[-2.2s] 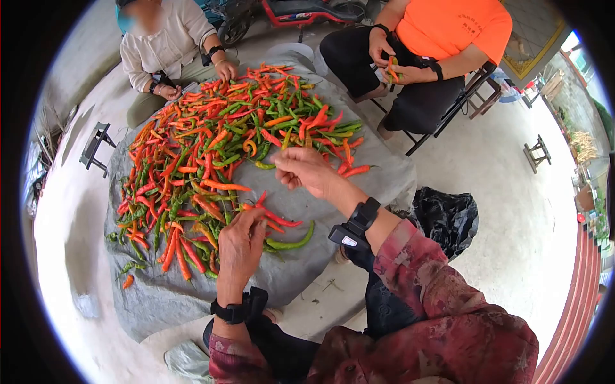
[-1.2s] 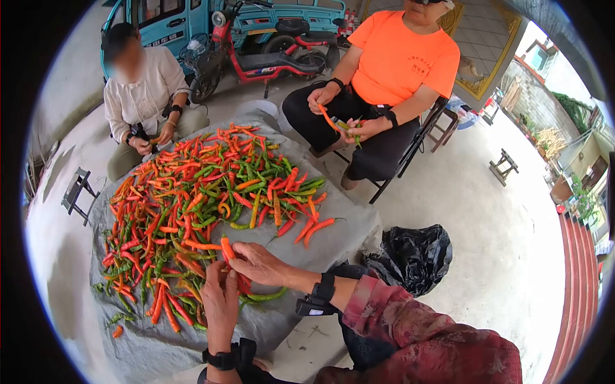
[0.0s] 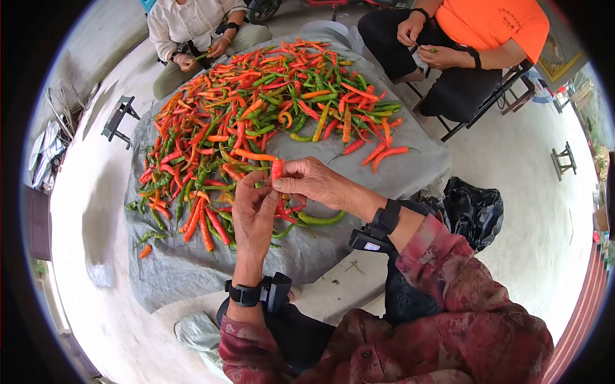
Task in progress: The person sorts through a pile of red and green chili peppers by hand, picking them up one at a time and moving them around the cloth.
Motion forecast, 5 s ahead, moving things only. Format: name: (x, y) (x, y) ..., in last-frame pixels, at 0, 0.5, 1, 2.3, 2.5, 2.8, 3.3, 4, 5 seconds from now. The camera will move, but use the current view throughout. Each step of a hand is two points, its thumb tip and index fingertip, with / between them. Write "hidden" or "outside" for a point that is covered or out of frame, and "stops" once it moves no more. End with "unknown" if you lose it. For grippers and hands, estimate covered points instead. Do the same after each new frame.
red chili pepper: (278, 174) (333, 89) (343, 82) stops
yellow-brown chili pepper: hidden (277, 193) (271, 185) (320, 110) hidden hidden hidden hidden hidden
curved red chili pepper: (290, 175) (290, 175) (290, 175) (290, 175) (290, 175) (280, 189) (280, 163) hidden hidden
orange and green chili pepper: hidden hidden hidden hidden hidden hidden (233, 213) (281, 212) (310, 181)
slim red chili pepper: (293, 209) (293, 209) (293, 209) (293, 209) (293, 209) (293, 209) (293, 209) (293, 209) (298, 221)
left hand: (273, 191)/(264, 174) (246, 190)/(241, 175) (249, 189)/(247, 181) (278, 202)/(273, 190) (272, 201)/(268, 195) (257, 188)/(255, 186) (205, 183)/(216, 179) (235, 184)/(249, 180) (291, 230)/(299, 208)
right hand: (274, 181)/(273, 191) (330, 96)/(323, 108) (273, 196)/(296, 194) (321, 104)/(314, 103) (300, 140)/(296, 139) (291, 178)/(282, 174) (281, 173)/(282, 166) (278, 172)/(279, 178) (293, 154)/(300, 164)

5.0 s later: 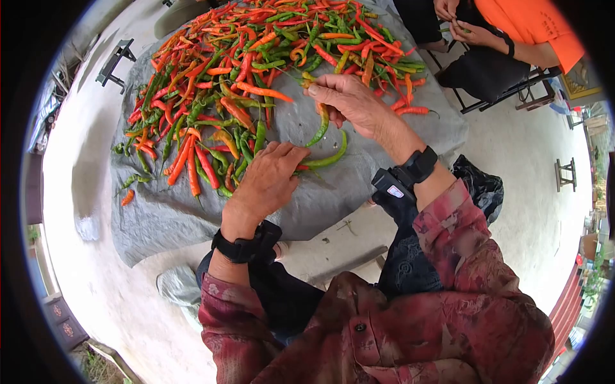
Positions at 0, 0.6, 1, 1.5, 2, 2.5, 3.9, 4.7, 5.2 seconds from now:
orange and green chili pepper: (323, 123) (345, 85) (327, 116) (290, 136) (296, 140) (293, 136) hidden hidden hidden
long curved green chili pepper: (330, 158) (265, 81) (283, 88) stops
slim red chili pepper: (302, 168) (226, 142) (212, 158) (258, 197) stops
small olive-green chili pepper: hidden (239, 117) (205, 135) (254, 119) (275, 111) (282, 111) hidden hidden hidden
thin green chili pepper: hidden (258, 149) (291, 146) stops
left hand: (291, 178)/(304, 153) (251, 123)/(253, 109) (178, 125)/(199, 103) (264, 134)/(259, 112) (279, 140)/(265, 130) (278, 139)/(267, 128) (260, 124)/(255, 120) (258, 134)/(261, 123) (264, 137)/(269, 126)
right hand: (308, 89)/(314, 103) (358, 52)/(345, 55) (319, 84)/(316, 94) (280, 109)/(279, 107) (274, 127)/(279, 125) (286, 101)/(288, 111) (241, 232)/(223, 224) (244, 234)/(221, 214) (255, 230)/(232, 211)

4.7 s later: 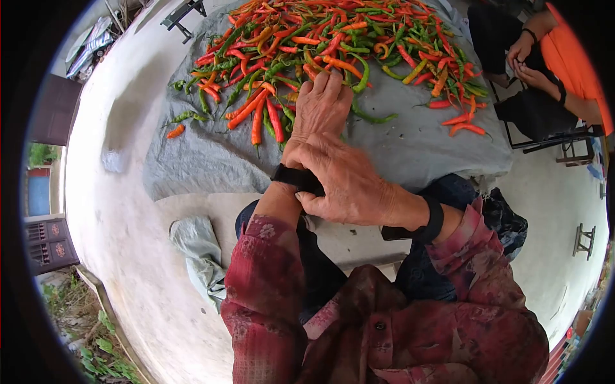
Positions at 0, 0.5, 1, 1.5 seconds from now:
left hand: (337, 104)/(343, 95) (341, 108)/(348, 100) (338, 117)/(341, 104) (320, 101)/(322, 90)
right hand: (306, 186)/(293, 159) (319, 184)/(308, 157) (311, 184)/(310, 152) (370, 81)/(374, 74)

